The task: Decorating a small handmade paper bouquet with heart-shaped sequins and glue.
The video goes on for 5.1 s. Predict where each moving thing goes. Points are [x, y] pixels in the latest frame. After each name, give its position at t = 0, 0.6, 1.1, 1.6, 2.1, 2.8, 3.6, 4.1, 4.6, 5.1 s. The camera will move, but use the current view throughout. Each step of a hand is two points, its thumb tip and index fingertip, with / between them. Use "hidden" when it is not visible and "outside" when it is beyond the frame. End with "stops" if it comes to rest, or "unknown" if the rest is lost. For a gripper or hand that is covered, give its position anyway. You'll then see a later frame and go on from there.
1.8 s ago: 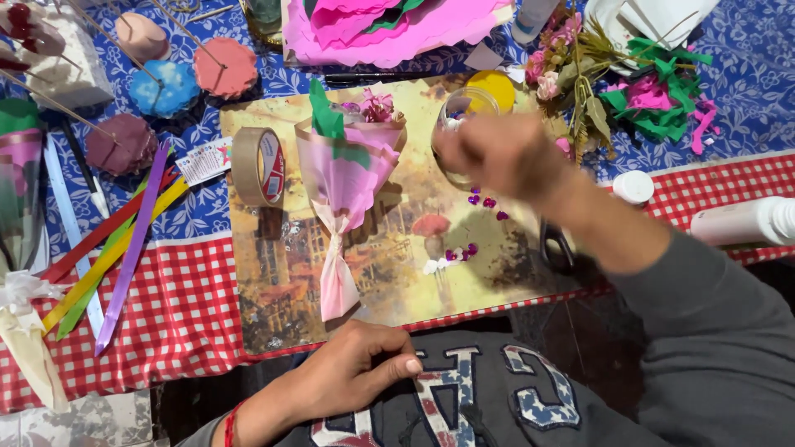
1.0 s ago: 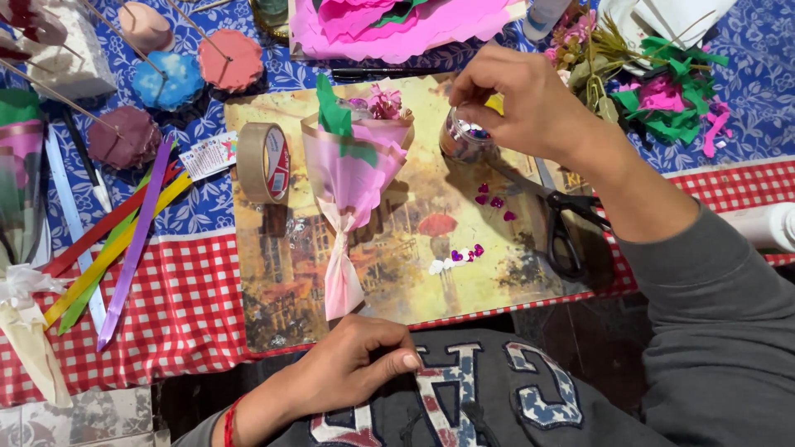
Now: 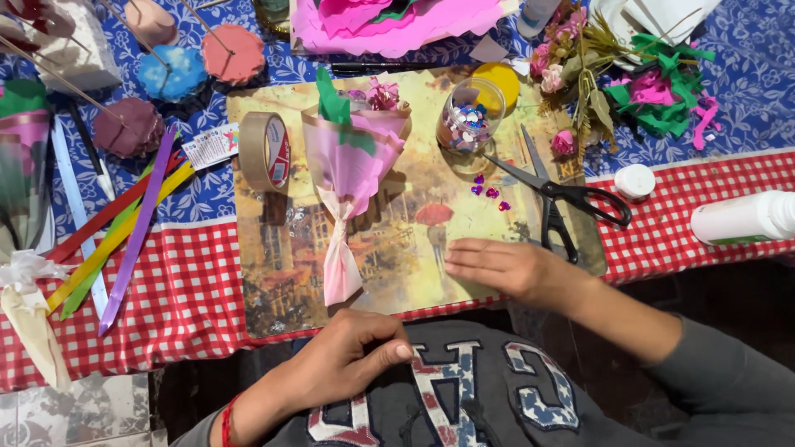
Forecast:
small pink paper bouquet: [350, 171] [350, 171] [350, 171] [350, 171] [350, 171] [349, 173] [373, 201] [379, 203] [399, 200] [403, 193]
left hand: [412, 351]/[399, 352] [411, 347]/[402, 351] [410, 344]/[400, 351] [421, 344]/[412, 357] [418, 344]/[410, 356] [349, 260]/[332, 249] [390, 279]/[373, 269] [359, 239]/[355, 226] [385, 162]/[382, 145] [395, 172]/[386, 164]
right hand: [482, 276]/[448, 265] [509, 110]/[497, 105] [477, 269]/[440, 265] [488, 319]/[466, 299] [526, 182]/[522, 168] [511, 125]/[503, 115] [527, 194]/[526, 178] [533, 194]/[531, 183] [549, 187]/[537, 172] [491, 201]/[499, 187]

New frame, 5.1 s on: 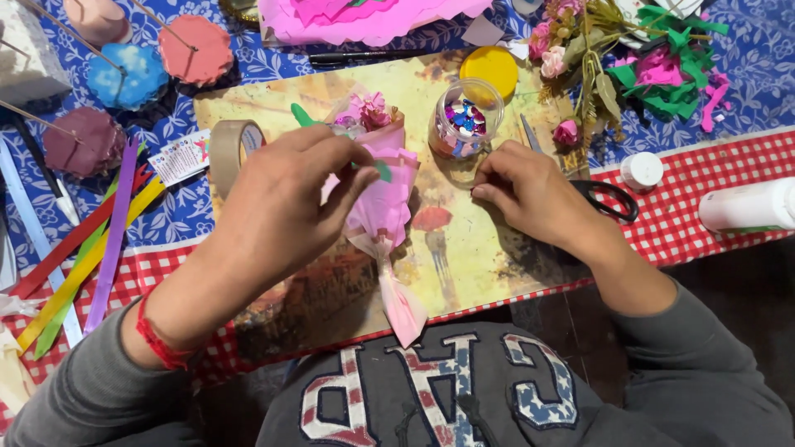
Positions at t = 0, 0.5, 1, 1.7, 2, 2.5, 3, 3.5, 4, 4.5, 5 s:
small pink paper bouquet: [379, 201] [338, 196] stops
clear glue squeeze bottle: [525, 5] [525, 5] [525, 5] outside outside hidden hidden [423, 223] [478, 139] [414, 86] [430, 55]
magenta heart sequin: [458, 207] [451, 223] [427, 227] [410, 197] [389, 215] [378, 236] [377, 203] [362, 163] [345, 147] [351, 151] [363, 183]
left hand: [373, 177]/[363, 169] [448, 245]/[441, 220] [432, 235]/[429, 221] [410, 200]/[408, 197] [379, 239]/[395, 218] [360, 244]/[385, 240] [383, 209]/[373, 205] [374, 175]/[364, 170] [351, 155]/[341, 151] [355, 157]/[345, 153] [364, 185]/[353, 177]
right hand: [477, 196]/[484, 182] [467, 227]/[461, 220] outside outside outside [569, 156]/[566, 33] [572, 8]/[566, 13] [386, 172]/[390, 169] outside/[435, 42] outside outside

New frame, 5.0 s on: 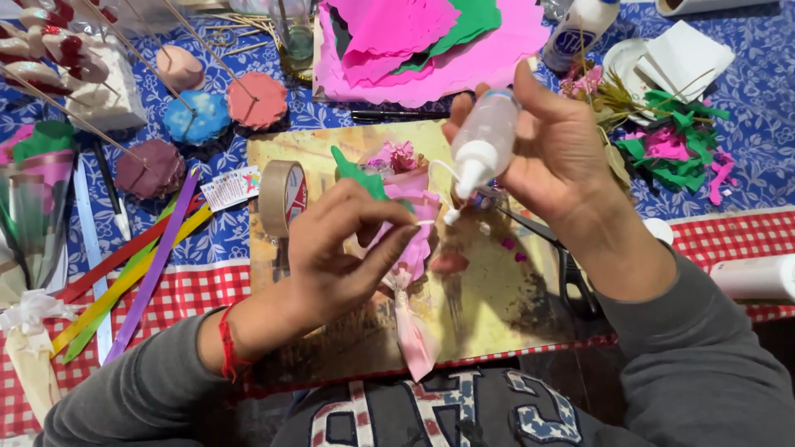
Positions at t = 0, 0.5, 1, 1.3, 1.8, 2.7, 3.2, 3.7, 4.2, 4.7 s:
clear glue squeeze bottle: [486, 139] [623, 165] [601, 220] [586, 224] [541, 184] [506, 179] [572, 306] [571, 228] [562, 220] [572, 253]
magenta heart sequin: [425, 223] [450, 279] [461, 299] [459, 299] [456, 297] [446, 296] stops
left hand: [410, 227]/[403, 220] [415, 286]/[438, 278] [438, 303]/[454, 301] [432, 296]/[454, 300] [422, 292]/[445, 294] [412, 283]/[439, 296] [412, 288]/[435, 291] [414, 288]/[435, 294] [416, 285]/[443, 293] [417, 297]/[442, 293]
right hand: [547, 52]/[489, 84] [751, 135]/[626, 168] [786, 156]/[605, 232] [761, 177]/[578, 240] [643, 108]/[531, 170] [530, 131]/[489, 132] [541, 385]/[581, 244] [565, 287]/[581, 166] [556, 268]/[565, 153] [556, 314]/[587, 189]

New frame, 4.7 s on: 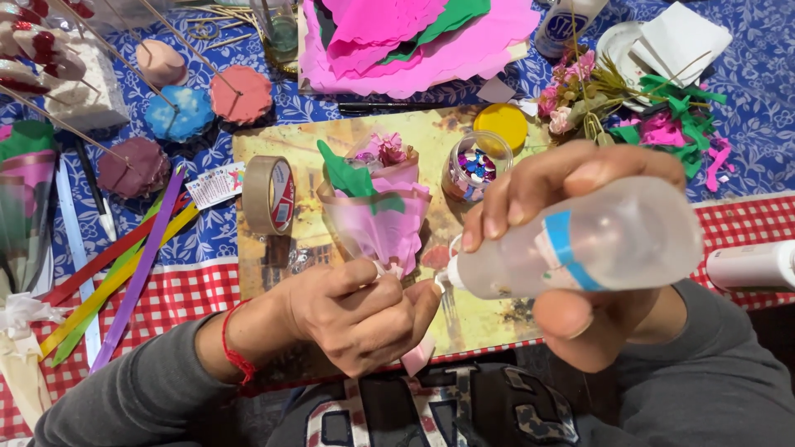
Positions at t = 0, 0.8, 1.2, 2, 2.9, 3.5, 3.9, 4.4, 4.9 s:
clear glue squeeze bottle: [574, 246] [573, 162] [467, 178] [449, 170] [459, 147] [457, 146] [468, 199] [450, 220] [480, 185]
magenta heart sequin: [441, 282] [406, 205] [407, 198] [407, 195] [405, 200] [397, 200] [376, 178] [366, 170] [333, 214]
left hand: [408, 288]/[433, 285] [399, 212]/[390, 204] [396, 201]/[394, 199] [396, 199]/[391, 201] [393, 204]/[394, 201] [386, 206]/[375, 193] [363, 190]/[359, 183] [353, 180]/[349, 172] [324, 221]/[315, 220]
right hand: [556, 316]/[592, 174] [508, 191]/[529, 110] [429, 204]/[439, 159] [413, 190]/[429, 154] [423, 173]/[444, 125] [420, 182]/[434, 143] [430, 235]/[435, 199] [418, 262]/[422, 219] [448, 226]/[439, 186]

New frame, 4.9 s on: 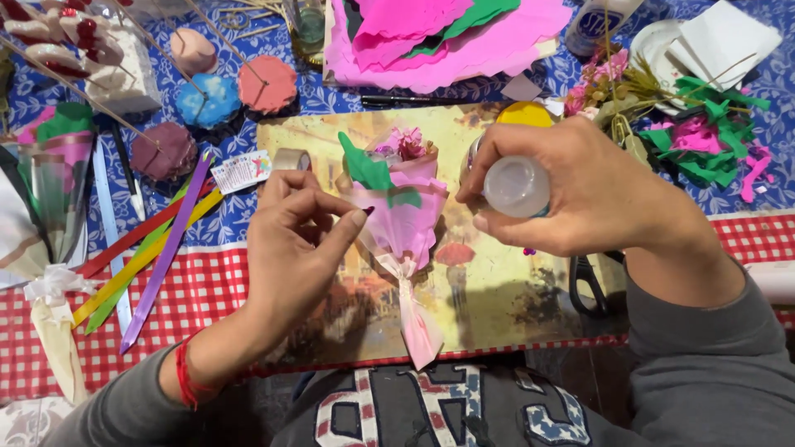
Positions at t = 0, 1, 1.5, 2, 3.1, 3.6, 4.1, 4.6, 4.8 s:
clear glue squeeze bottle: [517, 187] [513, 194] [522, 192] [529, 191] [534, 184] [609, 135] [621, 128] stops
left hand: [359, 216]/[351, 214] [363, 199]/[356, 207] [340, 179]/[316, 168] [379, 210]/[377, 157] [369, 193]/[363, 119] [488, 306]/[471, 298] [500, 270]/[497, 253] [500, 236]/[502, 232] [499, 237]/[507, 228]
right hand: [483, 226]/[476, 187] [479, 233]/[476, 196] [483, 230]/[481, 194] [491, 229]/[489, 191] [492, 220]/[491, 186] [553, 138]/[563, 100] [560, 128]/[572, 90] [562, 127]/[577, 97] [566, 124]/[577, 95]

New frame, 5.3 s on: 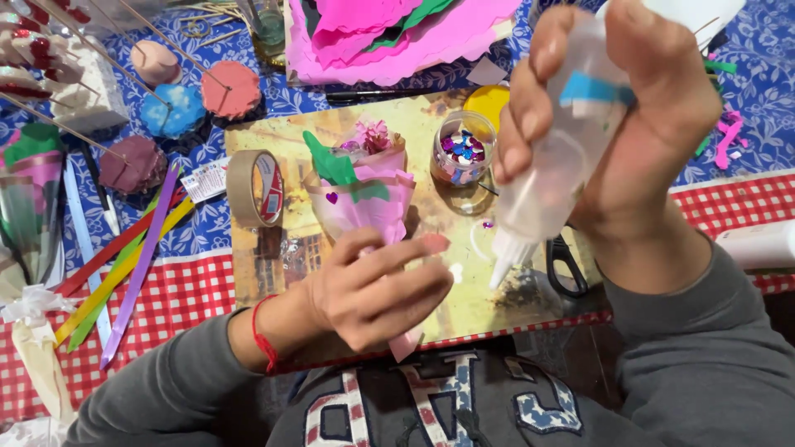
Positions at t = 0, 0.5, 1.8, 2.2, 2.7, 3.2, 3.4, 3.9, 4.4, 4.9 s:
clear glue squeeze bottle: [559, 149] [587, 204] [573, 226] [568, 238] [573, 213] [561, 204] [558, 208] [555, 178] [472, 194] [459, 184]
magenta heart sequin: [455, 271] [451, 290] [449, 270] [450, 271] [449, 268] [449, 264] [446, 261] [412, 240] [388, 205] [388, 196]
left hand: [426, 281]/[440, 271] [413, 263]/[445, 285] [417, 260]/[438, 273] [417, 260]/[438, 273] [415, 267]/[437, 275] [419, 281]/[440, 270] [414, 269]/[438, 269] [412, 252]/[398, 242] [393, 220]/[381, 212] [380, 210]/[367, 196]
right hand: [639, 25]/[561, 98] [757, 107]/[614, 180] [694, 196]/[575, 211] [708, 210]/[573, 209] [716, 148]/[574, 185] [696, 130]/[563, 169] [678, 129]/[557, 174] [488, 192]/[506, 153] [409, 209]/[410, 186] [411, 196]/[419, 188]

